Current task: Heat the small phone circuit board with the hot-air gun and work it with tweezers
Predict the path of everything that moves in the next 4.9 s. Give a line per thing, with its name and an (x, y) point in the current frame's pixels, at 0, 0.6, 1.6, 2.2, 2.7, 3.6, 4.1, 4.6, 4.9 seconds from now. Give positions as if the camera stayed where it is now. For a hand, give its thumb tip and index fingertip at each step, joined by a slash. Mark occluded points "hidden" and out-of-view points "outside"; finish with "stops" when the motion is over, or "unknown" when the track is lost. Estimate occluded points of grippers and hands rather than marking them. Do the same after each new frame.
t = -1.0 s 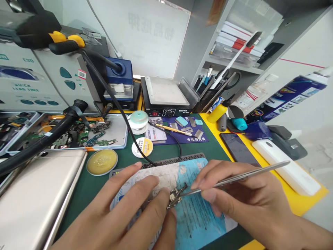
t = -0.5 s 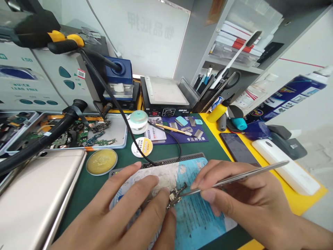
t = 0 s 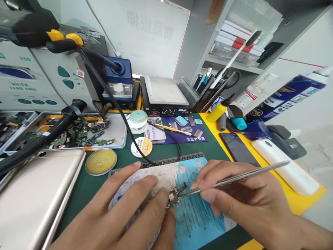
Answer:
metal tweezers: (235, 178) (235, 180) (236, 180) (237, 181) (237, 180) (238, 183) (238, 186) (238, 178) (244, 181)
left hand: (161, 220)/(168, 214) (161, 220)/(167, 216) (162, 224)/(168, 213) (161, 225)/(167, 218) (161, 221)/(166, 216) (160, 222)/(166, 218) (157, 224)/(168, 207) (163, 216)/(169, 200) (161, 199)/(177, 195)
right hand: (203, 193)/(200, 194) (204, 193)/(202, 193) (204, 193)/(201, 194) (206, 196)/(203, 196) (206, 194)/(203, 194) (205, 197)/(202, 195) (203, 202)/(197, 196) (207, 200)/(204, 191) (208, 202)/(209, 196)

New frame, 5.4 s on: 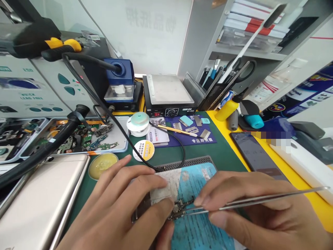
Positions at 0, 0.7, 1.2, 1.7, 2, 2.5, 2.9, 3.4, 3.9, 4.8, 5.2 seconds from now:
metal tweezers: (255, 200) (254, 202) (255, 203) (255, 203) (255, 203) (255, 203) (255, 203) (253, 194) stops
right hand: (207, 218)/(207, 212) (207, 219)/(206, 218) (208, 221)/(207, 217) (208, 221)/(207, 217) (207, 221)/(205, 217) (207, 220)/(205, 215) (207, 222)/(205, 216) (210, 211)/(209, 210) stops

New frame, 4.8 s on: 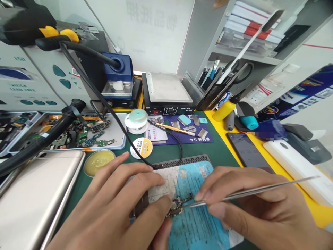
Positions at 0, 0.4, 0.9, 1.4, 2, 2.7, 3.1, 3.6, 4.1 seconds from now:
left hand: (159, 203)/(168, 205) (157, 206)/(166, 208) (164, 208)/(171, 206) (162, 206)/(171, 205) (159, 202)/(171, 205) (159, 198)/(172, 203) (157, 203)/(169, 209) (158, 204)/(166, 208) (168, 216)/(171, 203)

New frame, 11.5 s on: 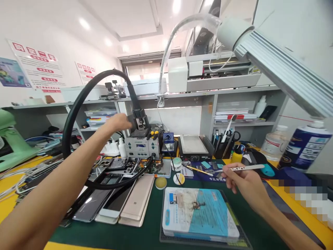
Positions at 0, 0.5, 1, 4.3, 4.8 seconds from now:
metal tweezers: (240, 169) (236, 173) (236, 169) (227, 169) (230, 170)
black hot-air gun: (136, 108) (136, 108) (136, 108) (117, 78) (112, 93)
right hand: (220, 166)/(223, 174) (215, 171)/(218, 178) (219, 167)/(222, 178) (213, 167)/(219, 184) (214, 169)/(216, 178)

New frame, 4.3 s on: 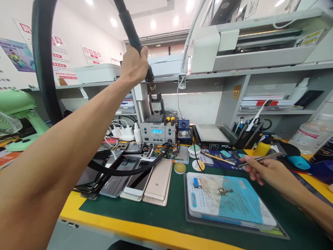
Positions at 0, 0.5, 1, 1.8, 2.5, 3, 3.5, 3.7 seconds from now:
metal tweezers: (259, 159) (264, 159) (267, 159) (270, 162) (265, 162) stops
black hot-air gun: (138, 50) (140, 63) (188, 81) (248, 127) (244, 137) (251, 136) (249, 142) (255, 141)
left hand: (146, 44)/(140, 51) (144, 40)/(143, 61) (185, 61)/(193, 79) (241, 116)/(265, 135) (249, 118)/(256, 135) (263, 116)/(267, 136) (268, 108)/(255, 134) (270, 113)/(271, 143)
right hand: (241, 156)/(246, 174) (243, 158)/(244, 167) (245, 157)/(245, 166) (251, 156)/(253, 174) (246, 157)/(250, 173) stops

